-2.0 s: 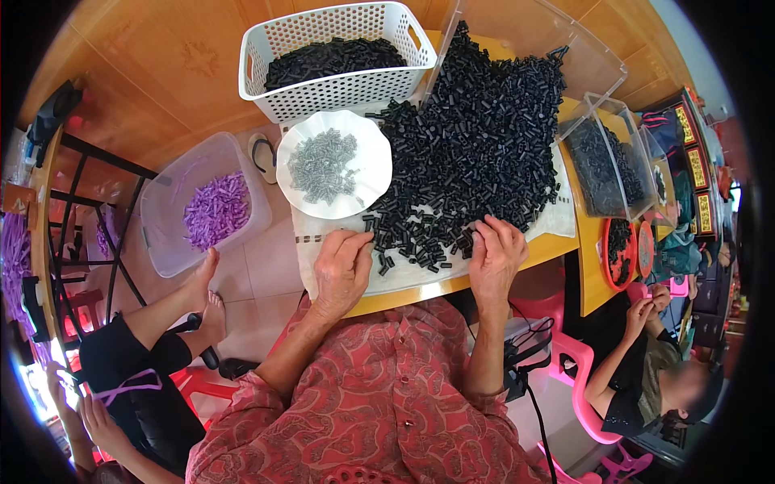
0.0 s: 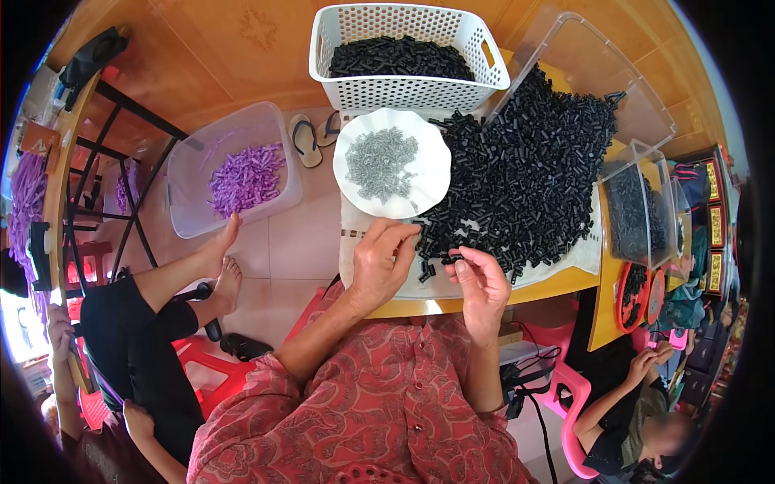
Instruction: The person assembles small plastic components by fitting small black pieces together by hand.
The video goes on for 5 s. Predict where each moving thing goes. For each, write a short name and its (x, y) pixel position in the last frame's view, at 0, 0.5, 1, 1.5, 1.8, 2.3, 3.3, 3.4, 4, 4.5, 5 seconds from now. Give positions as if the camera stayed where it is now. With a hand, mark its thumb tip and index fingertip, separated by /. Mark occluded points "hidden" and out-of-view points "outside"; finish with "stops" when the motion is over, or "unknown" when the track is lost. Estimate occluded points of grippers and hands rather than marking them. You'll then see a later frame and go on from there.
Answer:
black plastic barrel piece: (454, 257) (436, 253) (421, 254) (408, 245) (399, 240) (398, 240) (401, 246) stops
left hand: (411, 241)/(416, 230) (423, 254)/(432, 242) (408, 252)/(421, 241) (396, 250)/(409, 235) (389, 243)/(403, 228) stops
right hand: (461, 264)/(461, 250) (445, 262)/(448, 250) (427, 265)/(429, 252) (430, 239)/(428, 230) (431, 221)/(426, 207) (428, 218)/(426, 213) (433, 217)/(434, 210) (433, 216)/(434, 209) (429, 218)/(422, 199) (425, 218)/(424, 208) (426, 217)/(426, 211)

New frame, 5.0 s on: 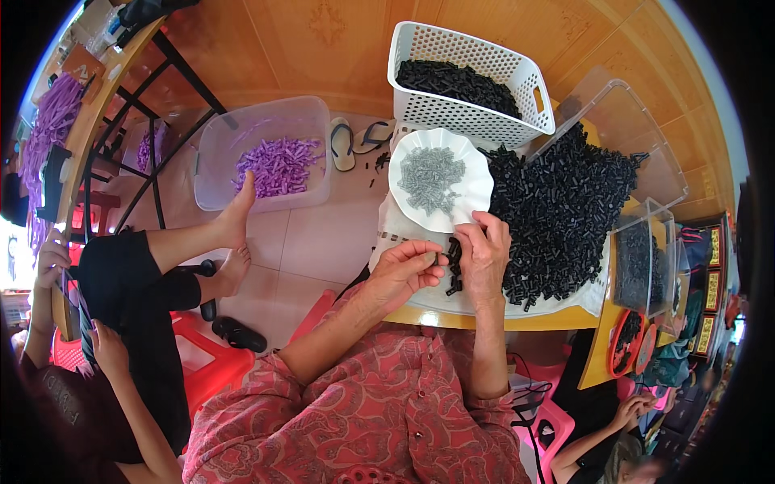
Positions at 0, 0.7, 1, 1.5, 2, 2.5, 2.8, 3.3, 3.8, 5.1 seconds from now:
black plastic barrel piece: (436, 258) (438, 255) (440, 258) (443, 267) (441, 267) (439, 265) (439, 268) (440, 269) (440, 268) (447, 275)
black plastic plunger piece: hidden hidden hidden hidden hidden hidden hidden (479, 280) (483, 283) (458, 277)
left hand: (427, 255)/(439, 246) (430, 260)/(438, 246) (432, 262)/(439, 248) (438, 272)/(445, 257) (433, 272)/(442, 256) (431, 269)/(442, 256) (430, 270)/(441, 259) (432, 273)/(442, 261) (432, 273)/(442, 259) (439, 279)/(448, 268)
right hand: (461, 236)/(463, 230) (457, 253)/(461, 247) (453, 262)/(456, 255) (452, 271)/(457, 266) (480, 265)/(481, 258) (484, 300)/(487, 296) (478, 297)/(482, 293) (484, 287)/(487, 279) (486, 290)/(489, 285) (467, 285)/(463, 276)

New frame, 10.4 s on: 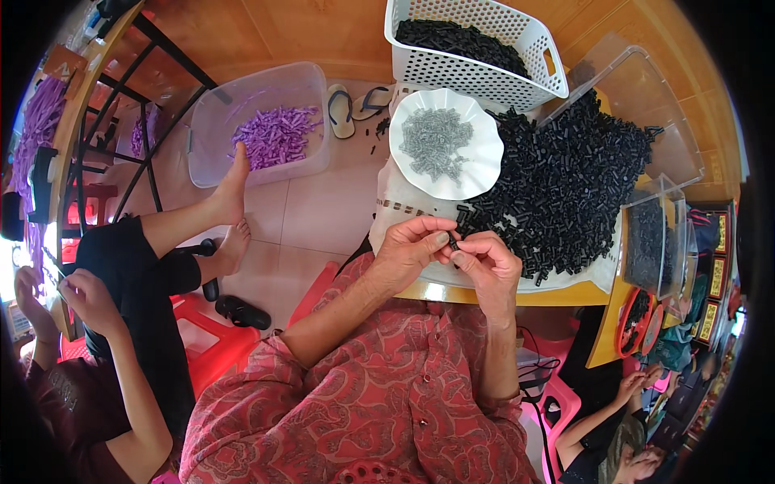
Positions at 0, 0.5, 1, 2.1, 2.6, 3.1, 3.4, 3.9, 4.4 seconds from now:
left hand: (440, 234)/(452, 225) (439, 236)/(451, 226) (437, 234)/(451, 224) (454, 263)/(460, 222) (453, 258)/(457, 226) (454, 259)/(459, 222) (452, 249)/(460, 218) (442, 183)/(447, 173) (472, 29)/(465, 24)
right hand: (457, 256)/(460, 245) (456, 254)/(461, 248) (452, 252)/(459, 246) (454, 254)/(465, 229) (452, 251)/(464, 227) (455, 253)/(467, 229) (452, 254)/(463, 229) (494, 260)/(503, 244) (527, 268)/(534, 260)

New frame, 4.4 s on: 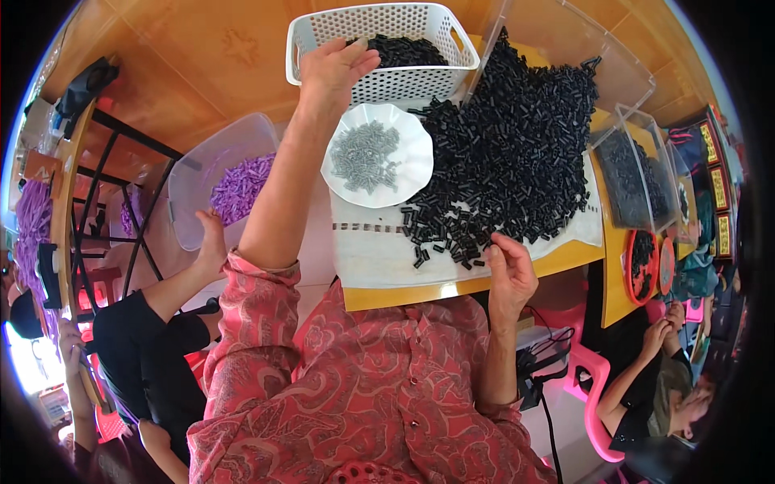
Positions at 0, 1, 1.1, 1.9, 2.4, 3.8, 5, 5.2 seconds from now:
black plastic barrel piece: hidden (426, 256) (426, 255) (426, 263) hidden (402, 236) (387, 233) (390, 234)
left hand: (363, 42)/(359, 39) (412, 255)/(417, 247) (414, 258)/(419, 249) (413, 264)/(423, 256) unknown
right hand: (494, 250)/(498, 239) (445, 260)/(450, 256) (443, 262)/(449, 258) (463, 255)/(464, 247) (462, 236)/(462, 227) (415, 216)/(405, 192) (401, 246)/(401, 238) (402, 244)/(403, 237)

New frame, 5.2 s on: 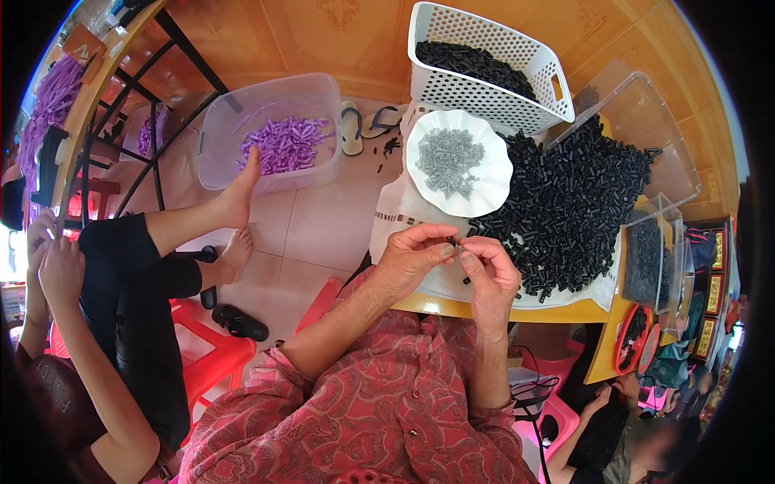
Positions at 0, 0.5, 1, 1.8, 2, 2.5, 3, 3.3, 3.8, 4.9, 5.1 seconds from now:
black plastic plunger piece: hidden hidden hidden hidden (466, 279) (466, 279) (466, 279) (465, 278) (470, 269) (468, 256) (467, 257)
right hand: (465, 256)/(467, 249) (463, 254)/(464, 249) (461, 254)/(463, 251) (492, 256)/(493, 255) (501, 272)/(505, 269) (478, 285)/(483, 278) (475, 289)/(468, 276) (476, 292)/(472, 277) (472, 281)/(474, 270) (466, 270)/(473, 256) (465, 271)/(471, 256)

